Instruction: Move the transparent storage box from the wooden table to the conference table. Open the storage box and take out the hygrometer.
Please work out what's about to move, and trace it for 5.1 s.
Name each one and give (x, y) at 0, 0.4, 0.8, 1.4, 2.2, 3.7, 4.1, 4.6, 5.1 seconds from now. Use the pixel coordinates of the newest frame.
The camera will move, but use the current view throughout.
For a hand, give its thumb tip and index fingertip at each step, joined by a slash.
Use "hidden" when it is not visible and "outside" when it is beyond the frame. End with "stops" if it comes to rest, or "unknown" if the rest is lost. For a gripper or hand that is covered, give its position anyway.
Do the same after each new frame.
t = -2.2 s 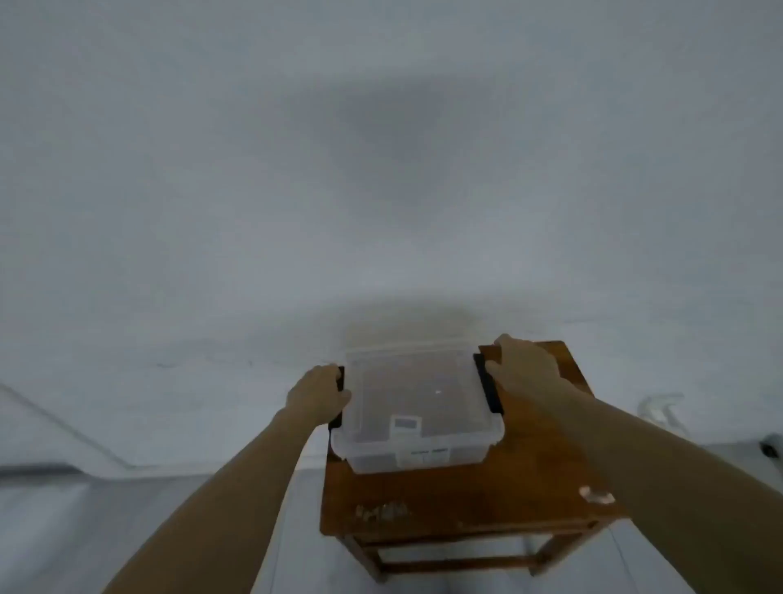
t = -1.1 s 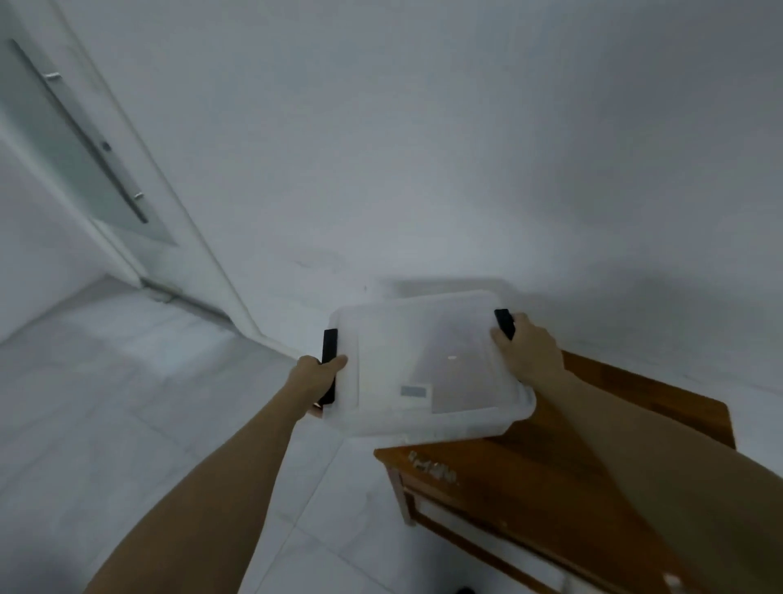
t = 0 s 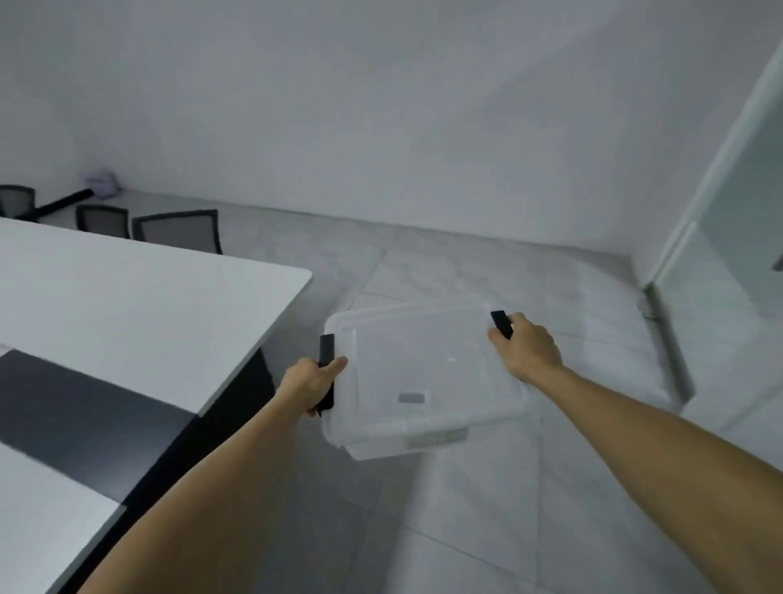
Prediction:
transparent storage box with black latches: (422, 389) (294, 386) (158, 406) (81, 400) (41, 419) (38, 420) (19, 414) stops
transparent plastic box lid: (422, 370) (289, 368) (156, 389) (82, 399) (52, 422) (57, 426) (49, 416) (7, 372) (23, 407)
left hand: (346, 357)/(327, 380) (197, 388)/(189, 418) (37, 428)/(30, 462) outside outside outside outside outside outside
right hand: (493, 327)/(508, 336) (334, 311)/(349, 313) (197, 328)/(218, 328) (111, 339)/(130, 337) (83, 357)/(105, 358) (88, 356)/(110, 353) (81, 358)/(104, 354) (41, 325)/(54, 328) (46, 363)/(65, 359)

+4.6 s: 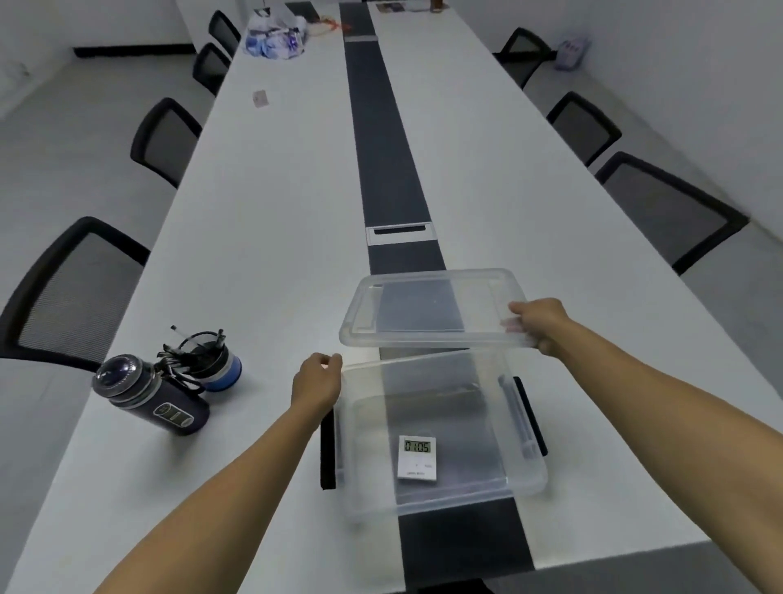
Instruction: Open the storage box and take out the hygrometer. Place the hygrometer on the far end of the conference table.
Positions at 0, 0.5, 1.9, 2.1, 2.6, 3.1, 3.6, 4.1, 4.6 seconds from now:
transparent plastic box lid: (438, 309) (414, 322) (406, 331) (406, 331) (406, 331) (406, 331) (406, 331) (406, 331) hidden
white digital hygrometer: (417, 457) (417, 457) (419, 457) (417, 461) (428, 427) (449, 406) (574, 394) outside outside
left hand: (333, 354)/(334, 366) (344, 393)/(340, 408) (347, 409)/(333, 397) (346, 411)/(337, 406) (348, 412)/(337, 408) (349, 413)/(330, 413) (446, 352)/(435, 357) outside outside
right hand: (507, 308)/(510, 314) (462, 314)/(475, 316) (411, 475)/(414, 421) (420, 488)/(419, 440) (419, 452)/(434, 417) (462, 402)/(455, 392) (612, 387)/(593, 381) outside outside

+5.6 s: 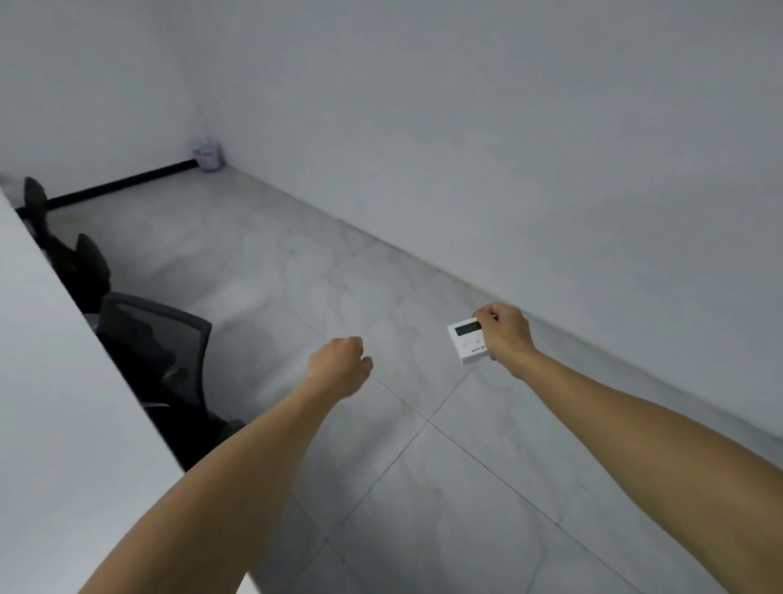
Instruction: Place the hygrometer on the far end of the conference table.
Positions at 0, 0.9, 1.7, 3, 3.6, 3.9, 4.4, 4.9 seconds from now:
white digital hygrometer: (469, 338) (309, 205) (211, 158) (109, 120) (82, 107) (62, 98) (12, 102) outside
left hand: (367, 354)/(356, 352) (247, 219)/(241, 225) (162, 173)/(158, 174) (71, 130)/(69, 131) (46, 113)/(44, 117) (31, 106)/(29, 111) outside outside
right hand: (482, 315)/(472, 322) (312, 188)/(309, 196) (210, 146)/(210, 152) (109, 112)/(108, 116) (80, 99)/(81, 103) (61, 90)/(61, 94) (8, 95)/(9, 98) outside

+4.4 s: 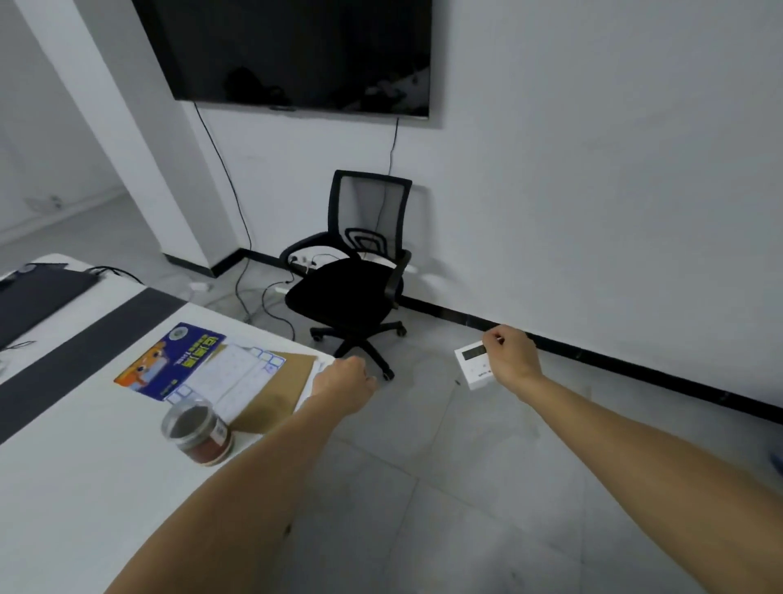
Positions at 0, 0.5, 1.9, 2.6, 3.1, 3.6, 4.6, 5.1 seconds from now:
white digital hygrometer: (475, 364) (409, 265) (196, 256) (117, 300) (90, 340) (88, 355) (97, 345) (96, 341)
left hand: (370, 375)/(359, 379) (338, 287)/(332, 293) (190, 304)/(177, 315) (144, 337)/(145, 350) (141, 356)/(138, 373) (172, 350)/(138, 378) (88, 349)/(88, 357) (91, 342)/(91, 348)
right hand: (487, 337)/(480, 346) (413, 244)/(413, 253) (180, 248)/(186, 251) (97, 292)/(101, 297) (78, 332)/(76, 336) (90, 346)/(68, 358) (79, 347)/(109, 353) (77, 342)/(107, 348)

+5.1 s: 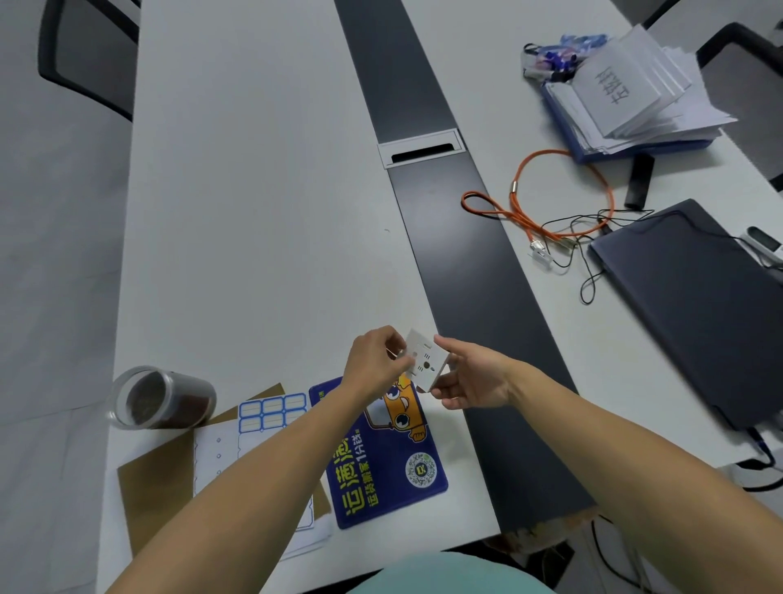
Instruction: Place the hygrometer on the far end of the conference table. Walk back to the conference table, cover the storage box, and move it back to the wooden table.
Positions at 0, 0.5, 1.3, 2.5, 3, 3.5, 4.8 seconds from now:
white digital hygrometer: (425, 360) (427, 362) (470, 333) (449, 252) (438, 238) (433, 239) hidden
left hand: (415, 354)/(404, 350) (412, 361)/(406, 362) (378, 374)/(367, 358) (368, 305)/(351, 279) (367, 304)/(351, 279) (367, 305)/(351, 280) (38, 263)/(31, 234)
right hand: (432, 340)/(421, 368) (438, 343)/(425, 370) (459, 336)/(492, 322) (461, 243)/(462, 246) (450, 226)/(449, 232) (445, 225)/(445, 233) (217, 174)/(230, 162)

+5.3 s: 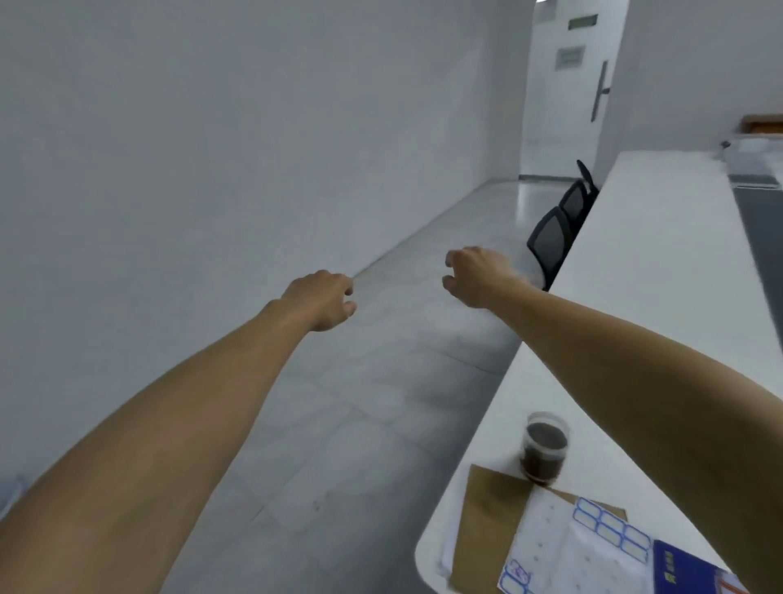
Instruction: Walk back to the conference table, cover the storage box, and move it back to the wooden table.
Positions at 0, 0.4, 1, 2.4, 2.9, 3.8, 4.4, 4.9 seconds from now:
left hand: (355, 302)/(348, 289) (181, 321)/(179, 309) (187, 250)/(186, 245) (392, 163)/(393, 161) (433, 139)/(434, 138) (492, 123)/(492, 124) (519, 116)/(519, 117) (538, 110)/(538, 111)
right hand: (448, 273)/(454, 263) (275, 275)/(284, 265) (253, 224)/(260, 220) (424, 161)/(430, 160) (458, 141)/(464, 142) (513, 126)/(517, 127) (536, 120)/(540, 121) (556, 112)/(559, 113)

